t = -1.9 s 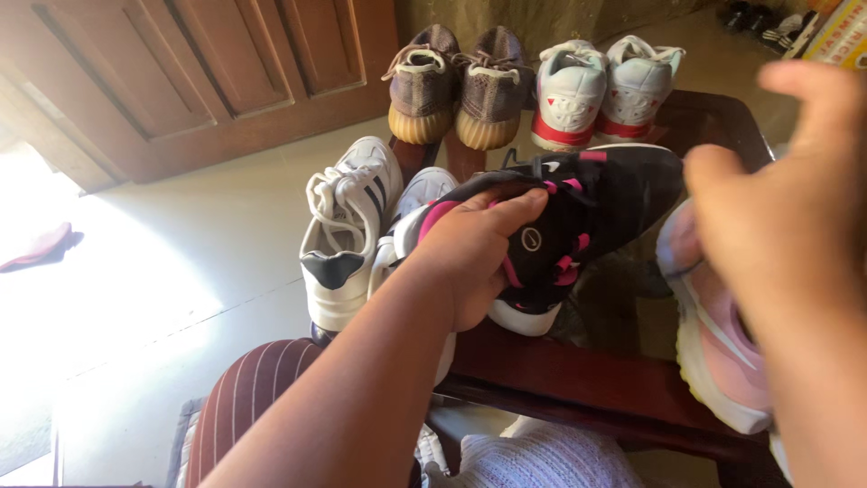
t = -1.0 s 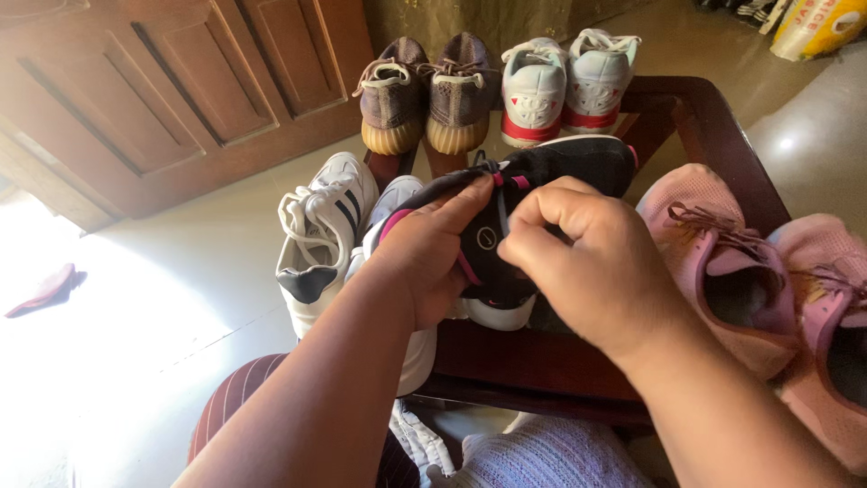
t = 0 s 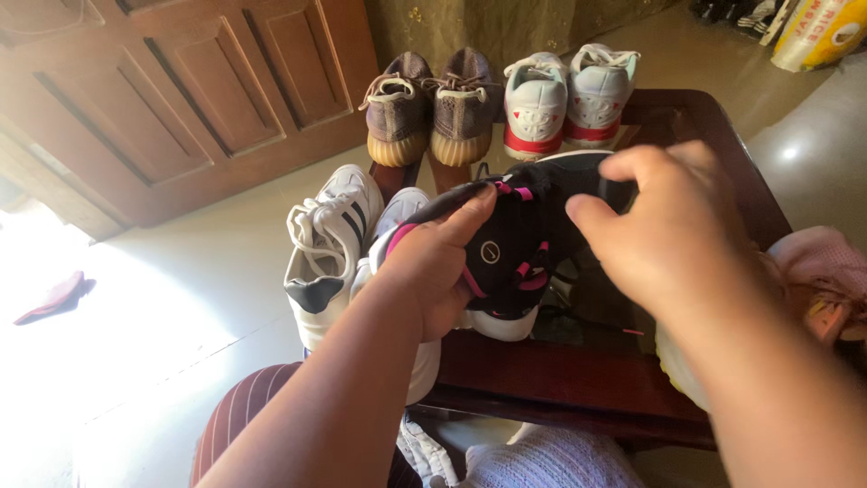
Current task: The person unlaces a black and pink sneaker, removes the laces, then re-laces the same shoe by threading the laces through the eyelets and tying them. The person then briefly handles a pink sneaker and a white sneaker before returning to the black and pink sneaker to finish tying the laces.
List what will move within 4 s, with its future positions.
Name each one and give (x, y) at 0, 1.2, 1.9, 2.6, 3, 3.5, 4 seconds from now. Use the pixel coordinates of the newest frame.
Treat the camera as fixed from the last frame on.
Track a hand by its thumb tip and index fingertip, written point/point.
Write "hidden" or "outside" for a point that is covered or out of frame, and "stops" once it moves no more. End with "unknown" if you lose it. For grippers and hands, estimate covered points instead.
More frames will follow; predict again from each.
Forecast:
black shoelace with pink tips: (539, 224) hidden (531, 227) (557, 222) (562, 208) (688, 189) (553, 283)

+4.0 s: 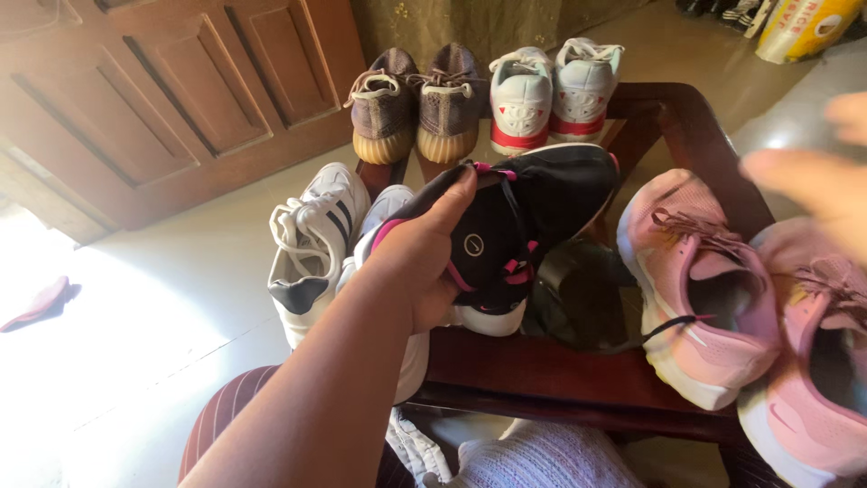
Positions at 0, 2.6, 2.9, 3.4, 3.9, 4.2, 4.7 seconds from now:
black shoelace with pink tips: (542, 278) (536, 194) (540, 192) (596, 199) (650, 206) (554, 204) (542, 215)

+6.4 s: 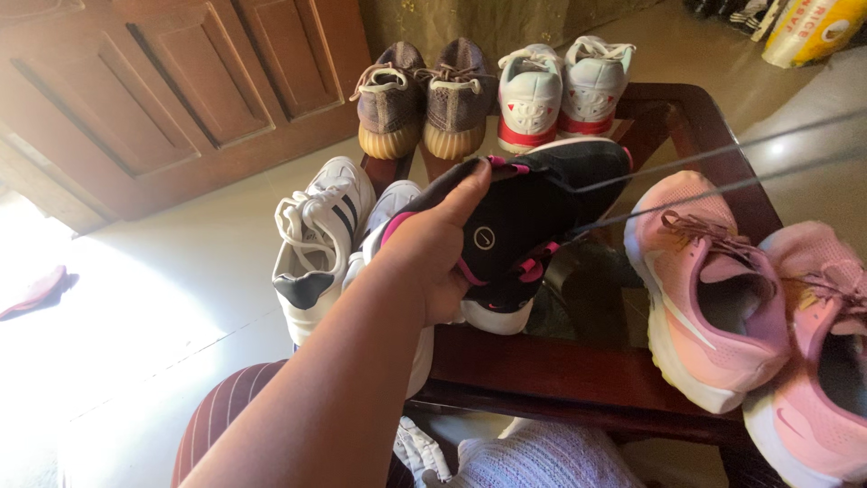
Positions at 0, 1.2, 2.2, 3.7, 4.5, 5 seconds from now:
black shoelace with pink tips: (704, 183) (617, 251) (553, 167) (540, 174) (566, 249) (591, 250)
right hand: (612, 160)/(616, 159) (598, 226)/(613, 245) (552, 175)/(572, 179) (542, 187)/(551, 197) (554, 230)/(569, 224) (596, 250)/(598, 257)

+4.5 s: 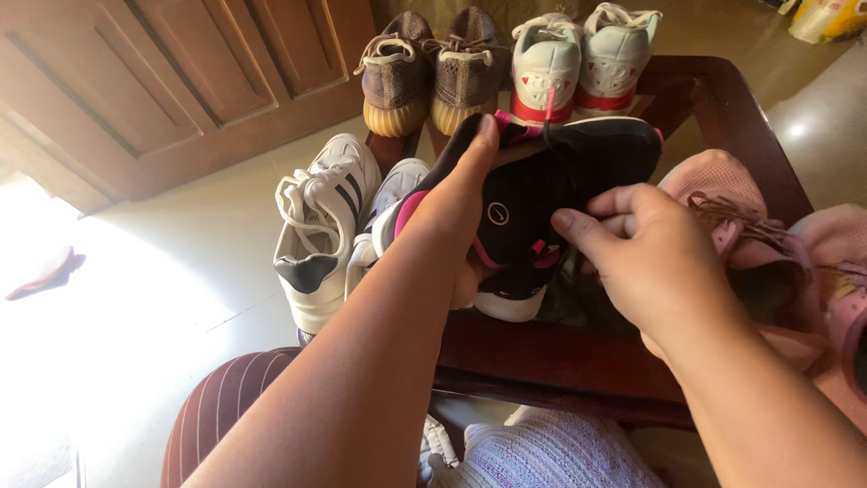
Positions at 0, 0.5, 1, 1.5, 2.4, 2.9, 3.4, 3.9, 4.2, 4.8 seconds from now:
black and pink sneaker: hidden (526, 193) (521, 87) (496, 120) (470, 64) (472, 36) (475, 118) (448, 166) (447, 158) (455, 161)
black shoelace with pink tips: (576, 241) (602, 242) (619, 80) (568, 173) (565, 106) (563, 145) (555, 161) (530, 191) (521, 186) (550, 260)
right hand: (564, 221)/(580, 215) (608, 243)/(609, 250) (626, 42)/(627, 45) (551, 104)/(573, 58) (576, 79)/(566, 89) (574, 30)/(568, 41) (560, 126)/(551, 145) (535, 155)/(532, 165) (518, 172)/(514, 180) (538, 182)/(528, 186)

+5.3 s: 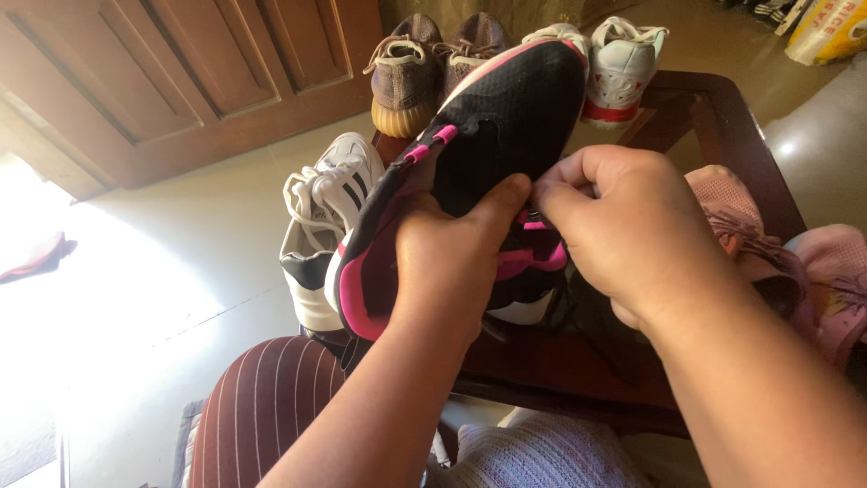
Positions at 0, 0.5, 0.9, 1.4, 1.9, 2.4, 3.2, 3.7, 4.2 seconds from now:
black and pink sneaker: (471, 169) (468, 154) (486, 160) (518, 146) (557, 163) (623, 140) (616, 201) (609, 192) (609, 192)
black and pink sneaker: (531, 264) (531, 264) (531, 264) (531, 264) (531, 264) (531, 264) (531, 264) (531, 264) (555, 167)
black shoelace with pink tips: (539, 203) (556, 181) (616, 3) (635, 158) (631, 218) (689, 246) (675, 254) (717, 142) (637, 301)
left hand: (524, 180)/(484, 142) (525, 154)/(488, 134) (526, 160)/(499, 155) (492, 115)/(516, 83) (542, 118)/(578, 122) (492, 159)/(501, 159) (484, 203)/(483, 176) (541, 176)/(533, 191) (516, 163)/(514, 177)
right hand: (535, 189)/(536, 202) (553, 173)/(550, 195) outside/(651, 33) (589, 215)/(568, 122) (627, 176)/(618, 132) (712, 108)/(690, 92) (658, 172)/(652, 176) (648, 6)/(628, 19) (599, 155)/(588, 163)

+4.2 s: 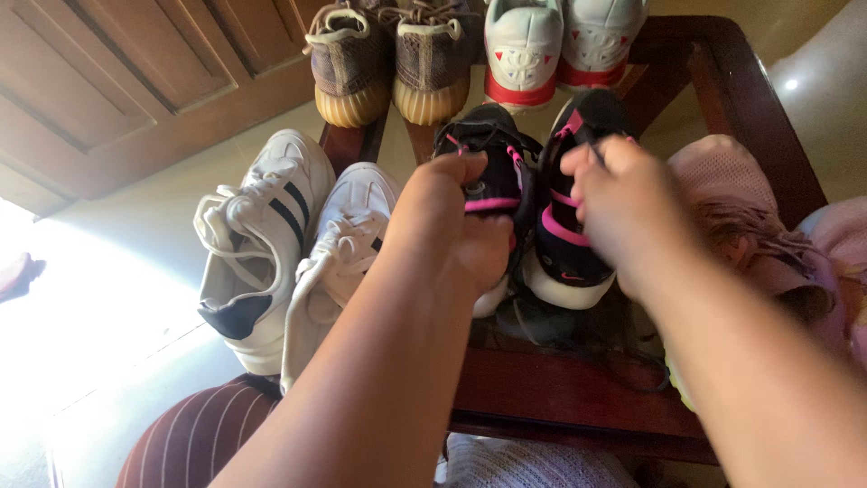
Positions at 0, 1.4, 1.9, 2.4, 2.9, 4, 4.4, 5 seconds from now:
black and pink sneaker: (490, 192) (345, 50) (312, 50) outside outside (475, 133) (490, 184) (474, 192)
black shoelace with pink tips: (494, 133) (494, 133) (650, 142) (549, 10) outside (553, 122) (687, 187) (670, 88)
left hand: (477, 160)/(478, 174) (328, 10)/(403, 22) (286, 2)/outside outside outside (431, 39)/(473, 63) (459, 114)/(473, 119) (579, 417)/(560, 337)
right hand: (572, 145)/(561, 154) (646, 40)/outside outside/(800, 21) (562, 45)/(539, 70) (604, 35)/(606, 32) (516, 142)/(515, 78) (530, 197)/(520, 167) outside

